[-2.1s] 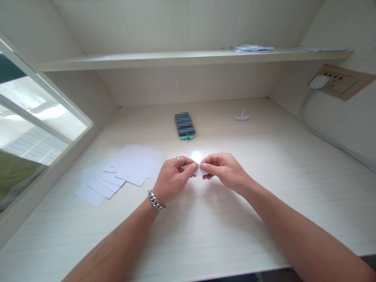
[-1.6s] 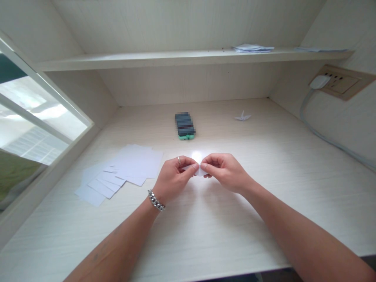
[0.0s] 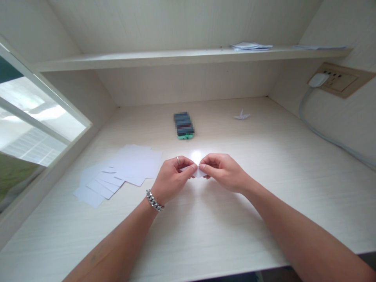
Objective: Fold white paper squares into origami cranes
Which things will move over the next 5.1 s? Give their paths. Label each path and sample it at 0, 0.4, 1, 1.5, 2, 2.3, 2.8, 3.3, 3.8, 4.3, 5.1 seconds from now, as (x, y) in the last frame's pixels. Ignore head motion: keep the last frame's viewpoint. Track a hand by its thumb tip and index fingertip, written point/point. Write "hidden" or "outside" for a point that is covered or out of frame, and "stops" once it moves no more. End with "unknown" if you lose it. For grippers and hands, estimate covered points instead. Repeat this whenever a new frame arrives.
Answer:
partly folded white origami paper: (198, 171) (199, 180) (200, 179) (200, 174) (198, 172) (195, 164) (198, 163) (197, 163) (197, 165) (197, 164) (196, 162)
left hand: (197, 167)/(197, 172) (196, 177)/(197, 182) (191, 176)/(191, 180) (197, 170)/(197, 174) (196, 165)/(193, 170) (200, 170)/(196, 167) (193, 167)/(199, 167) (193, 167)/(197, 166) (195, 164)/(199, 157) (197, 164)/(195, 160) (196, 163)/(193, 158)
right hand: (201, 167)/(199, 173) (202, 176)/(203, 182) (206, 175)/(207, 179) (205, 171)/(204, 176) (202, 171)/(201, 175) (201, 165)/(198, 168) (204, 162)/(201, 161) (204, 163)/(200, 164) (198, 166)/(196, 169) (200, 163)/(198, 157) (199, 163)/(197, 155)

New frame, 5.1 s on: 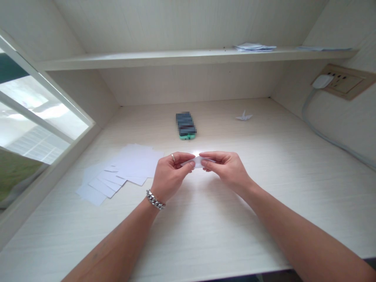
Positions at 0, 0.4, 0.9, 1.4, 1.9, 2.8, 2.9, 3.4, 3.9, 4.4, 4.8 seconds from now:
partly folded white origami paper: (198, 162) (198, 163) (199, 166) stops
left hand: (197, 164)/(194, 158) (197, 164)/(195, 159) (199, 166)/(197, 164) (201, 169)/(199, 167) (200, 169)/(199, 168) (200, 170)/(201, 168) (198, 168)/(200, 166) (201, 166)/(200, 165) (200, 164)/(199, 164) (199, 164)/(196, 159) (199, 166)/(196, 161)
right hand: (201, 163)/(198, 155) (201, 163)/(198, 156) (200, 166)/(198, 162) (199, 167)/(198, 166) (200, 169)/(199, 166) (200, 166)/(200, 166) (200, 166)/(200, 166) (199, 165)/(199, 165) (199, 162)/(200, 162) stops

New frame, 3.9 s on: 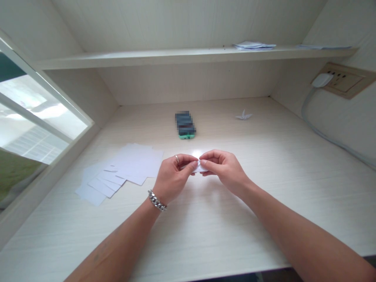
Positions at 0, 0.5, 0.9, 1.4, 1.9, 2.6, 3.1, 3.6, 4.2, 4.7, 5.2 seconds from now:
left hand: (200, 163)/(198, 163) (199, 164)/(196, 159) (199, 166)/(196, 161) (199, 166)/(195, 159) (198, 162)/(194, 157) (197, 158)/(195, 158) (198, 160)/(195, 158) (199, 161)/(196, 167) (201, 162)/(198, 166) (201, 163)/(198, 168) (197, 159)/(194, 164)
right hand: (199, 162)/(200, 161) (200, 164)/(200, 161) (200, 164)/(199, 161) (199, 163)/(200, 160) (197, 163)/(200, 161) (198, 160)/(201, 156) (199, 161)/(201, 157) (197, 164)/(202, 160) (199, 162)/(203, 153) (200, 163)/(203, 152) (203, 156)/(205, 149)

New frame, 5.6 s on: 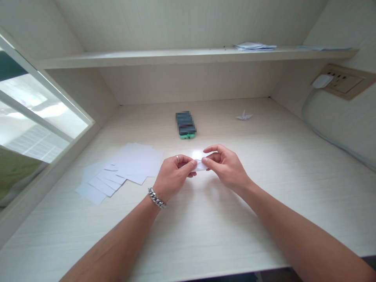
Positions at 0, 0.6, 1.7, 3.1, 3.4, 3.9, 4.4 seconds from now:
partly folded white origami paper: (200, 164) (200, 165) (201, 168) (201, 171) stops
left hand: (200, 161)/(197, 166) (200, 161)/(196, 166) (202, 166)/(200, 171) (202, 169)/(200, 174) (201, 167)/(200, 173) (200, 171)/(199, 176) (193, 169)/(193, 173)
right hand: (202, 159)/(203, 153) (205, 163)/(204, 154) (201, 165)/(202, 158) (200, 169)/(200, 161) (204, 169)/(202, 163) (202, 171)/(200, 162) (208, 169)/(206, 161)

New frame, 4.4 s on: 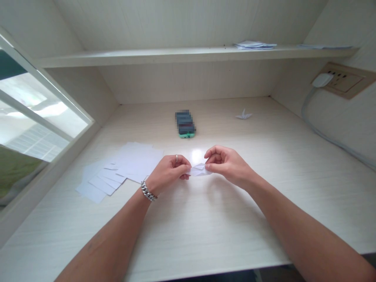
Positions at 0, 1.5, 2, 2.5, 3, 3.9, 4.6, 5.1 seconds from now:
partly folded white origami paper: (199, 170) (197, 154) (204, 167) (198, 167) (197, 166) (197, 169) (197, 165) (198, 165)
left hand: (192, 168)/(192, 171) (199, 160)/(196, 165) (198, 166)/(199, 164) (198, 165)/(198, 158) (200, 165)/(198, 162) (199, 166)/(198, 166) (198, 164)/(196, 159) (199, 164)/(194, 159)
right hand: (207, 168)/(205, 160) (200, 157)/(199, 161) (203, 164)/(209, 171) (198, 163)/(199, 166) (198, 166)/(198, 168) (199, 168)/(198, 164) (200, 164)/(198, 163) (199, 164)/(197, 164)

